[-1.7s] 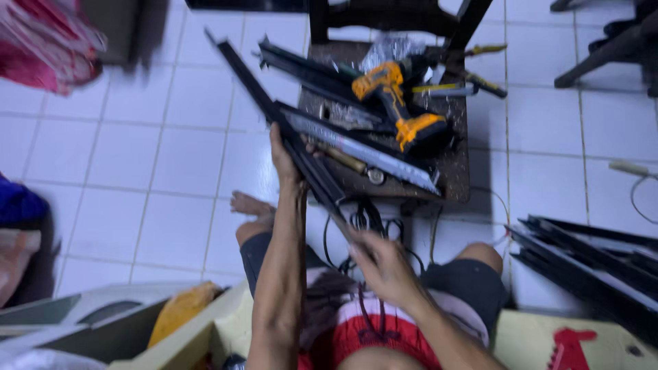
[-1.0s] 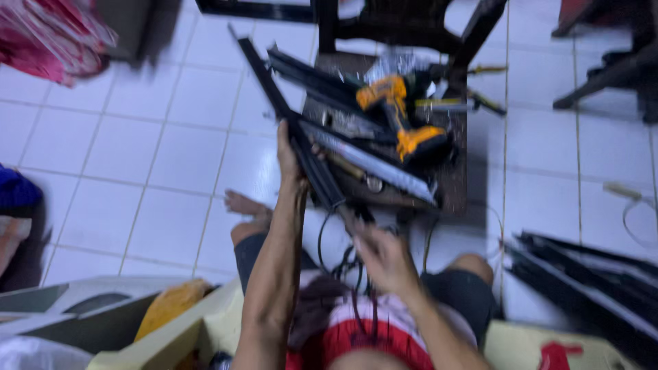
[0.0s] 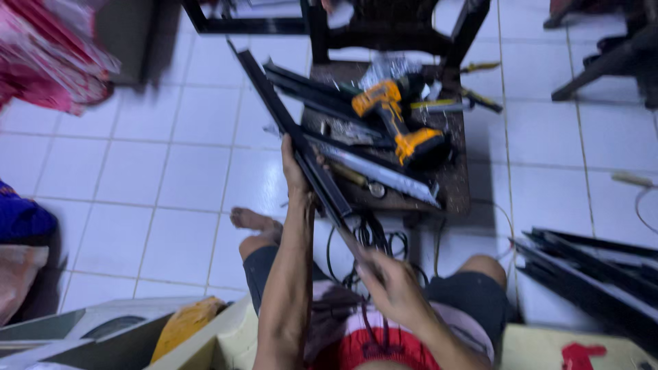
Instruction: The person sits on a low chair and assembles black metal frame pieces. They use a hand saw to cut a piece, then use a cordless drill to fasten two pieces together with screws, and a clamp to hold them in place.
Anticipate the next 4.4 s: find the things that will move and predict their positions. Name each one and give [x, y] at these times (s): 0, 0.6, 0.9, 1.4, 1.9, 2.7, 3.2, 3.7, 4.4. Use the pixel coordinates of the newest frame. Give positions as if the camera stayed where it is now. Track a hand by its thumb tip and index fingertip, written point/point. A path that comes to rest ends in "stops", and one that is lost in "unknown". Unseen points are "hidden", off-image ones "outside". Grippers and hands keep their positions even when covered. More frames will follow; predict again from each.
black aluminium frame profile with flange: [295, 134] [286, 129] [275, 145] [298, 172] [301, 187] [296, 190] [308, 140] [361, 195] [316, 207]
flat metal hand file: [350, 239] [356, 226] [397, 234] [333, 180] [314, 195] [338, 194] [465, 169] [520, 153] [434, 221]
left hand: [282, 130]/[311, 143] [275, 121]/[299, 135] [257, 130]/[279, 138] [275, 157]/[298, 154] [272, 172]/[287, 152] [270, 182]/[291, 174] [327, 201]/[297, 175] [323, 208]/[306, 183] [316, 206]/[309, 194]
right hand: [360, 261]/[358, 244] [366, 245]/[363, 227] [421, 283]/[418, 258] [341, 224]/[350, 204] [326, 209]/[332, 201] [350, 210]/[352, 201] [420, 225]/[433, 191] [401, 223]/[431, 188] [475, 266]/[464, 235]

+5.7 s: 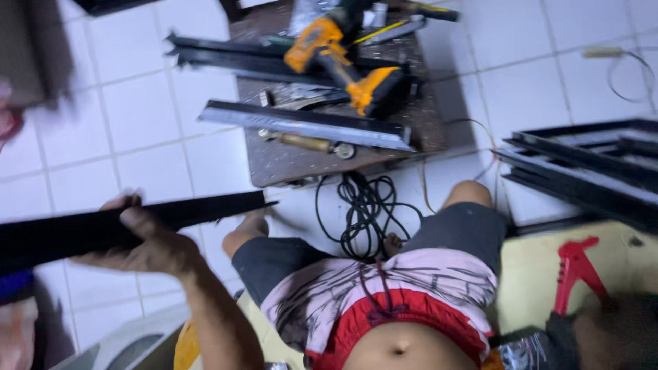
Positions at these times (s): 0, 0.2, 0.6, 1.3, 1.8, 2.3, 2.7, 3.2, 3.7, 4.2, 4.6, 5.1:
black aluminium frame profile with flange: [129, 228] [115, 243] [113, 255] [130, 253] [128, 257] [123, 253] [132, 259] [106, 255] [100, 255] [109, 258] [106, 262] [93, 250]
aluminium profile with white printed film: [308, 125] [308, 125] [270, 133] [251, 57] outside outside stops
orange and black cordless drill: [341, 67] [341, 67] [341, 67] [341, 67] [341, 67] [318, 73] [322, 63] [339, 67] [350, 19] [338, 26] stops
black grooved aluminium frame profile: [278, 68] [278, 68] [278, 68] [278, 68] [278, 68] [278, 68] [278, 68] [278, 68] [278, 68] [278, 68] [268, 78] [263, 18]
left hand: [128, 212]/[64, 240] [147, 228]/[100, 240] [155, 227]/[99, 255] [202, 214]/[138, 226] [199, 214]/[148, 220] [208, 204]/[156, 211] [210, 202]/[167, 208] [193, 205]/[142, 212] [187, 204]/[126, 220] [195, 204]/[174, 202] [196, 203]/[158, 212] [187, 206]/[138, 225]
right hand: [563, 256]/[582, 254] [408, 200]/[412, 177] [342, 156]/[335, 128] [369, 75]/[364, 36] outside [306, 96]/[311, 47] [296, 91]/[297, 34] [336, 88]/[321, 40] [345, 46]/outside [334, 49]/[318, 5] [285, 86]/[286, 71] [302, 40]/[303, 20]

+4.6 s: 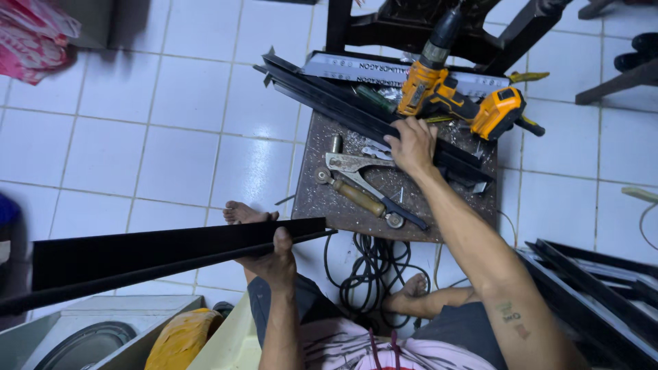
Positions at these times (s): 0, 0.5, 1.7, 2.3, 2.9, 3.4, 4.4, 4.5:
black aluminium frame profile with flange: [185, 252] [178, 236] [122, 292] [140, 288] [158, 254] [146, 204] [125, 217] [144, 190]
black grooved aluminium frame profile: [375, 125] [419, 99] [408, 242] [425, 243] [434, 247] [434, 252] [440, 252] [441, 252]
left hand: [285, 225]/[245, 218] [277, 226]/[222, 223] [212, 264]/[157, 263] [212, 260]/[154, 252] [262, 244]/[208, 215] [193, 193]/[159, 197] [225, 220]/[173, 224] [204, 206]/[160, 197]
right hand: [386, 137]/[393, 125] [445, 121]/[455, 105] [423, 252]/[422, 226] [432, 252]/[441, 232] stops

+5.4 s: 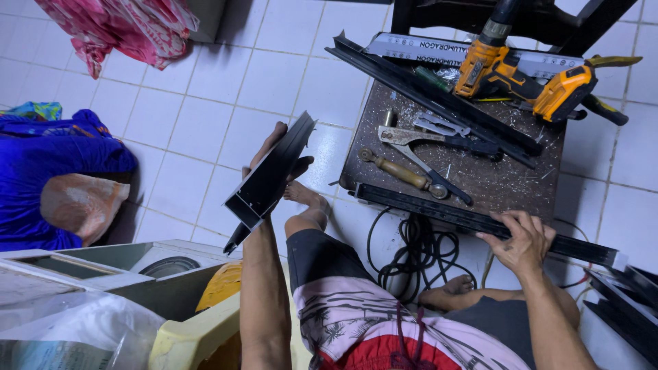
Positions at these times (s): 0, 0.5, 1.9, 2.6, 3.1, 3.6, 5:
black aluminium frame profile with flange: [269, 177] [197, 145] [278, 198] [282, 258] [306, 254] [278, 238] [295, 244]
left hand: [257, 154]/[286, 125] [256, 147]/[255, 122] [329, 201]/[323, 174] [343, 198]/[345, 187] [359, 188]/[366, 173] [360, 187]/[364, 176] [348, 190]/[357, 185]

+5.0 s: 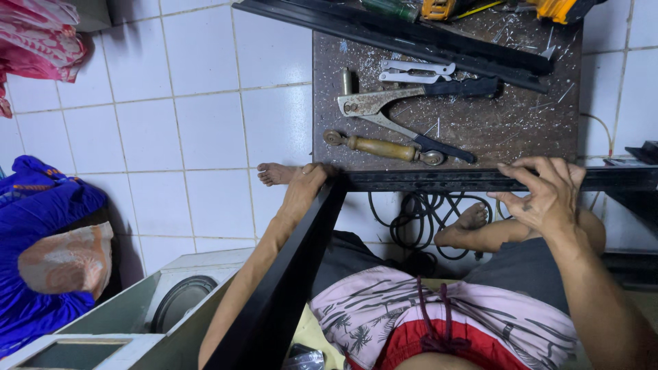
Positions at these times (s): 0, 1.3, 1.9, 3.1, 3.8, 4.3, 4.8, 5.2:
black aluminium frame profile with flange: [288, 272] [273, 275] [266, 287] [269, 263] [277, 262] [291, 249] [300, 248] [287, 247]
black grooved aluminium frame profile: [499, 180] [501, 179] [503, 177] [506, 164] [497, 168] [491, 159] [479, 169] [493, 157]
left hand: [324, 183]/[332, 174] [334, 187]/[335, 172] [338, 185]/[335, 178] [328, 177]/[332, 161] [328, 173]/[335, 158] [326, 182]/[331, 168] [323, 172]/[330, 154] [325, 174]/[331, 155]
right hand: [493, 194]/[504, 168] [489, 201]/[501, 173] [297, 228]/[311, 192] [288, 203]/[302, 195] [287, 203]/[302, 193] [290, 197]/[304, 189] [288, 203]/[302, 192] [298, 203]/[300, 181]

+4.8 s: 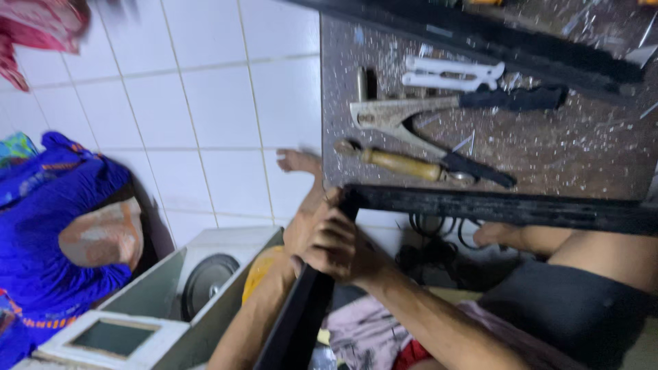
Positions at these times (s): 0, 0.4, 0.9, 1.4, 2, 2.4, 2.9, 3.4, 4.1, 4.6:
black aluminium frame profile with flange: [306, 303] [293, 299] [285, 327] [279, 333] [287, 328] [290, 324] [295, 315] [299, 310] [294, 310] [292, 305]
orange and black cordless drill: hidden hidden hidden [642, 108] [463, 247] [455, 244] [457, 237] [454, 241] stops
black grooved aluminium frame profile: [514, 208] [532, 193] [531, 208] stops
left hand: [332, 201]/[340, 180] [334, 205]/[340, 182] [338, 234]/[336, 205] [334, 236]/[333, 207] [336, 234]/[337, 207] [335, 234]/[335, 204] [331, 228]/[332, 197] [329, 223]/[330, 193] [330, 217]/[333, 193] [329, 214]/[330, 193]
right hand: [291, 259]/[305, 255] [303, 253]/[302, 239] unknown

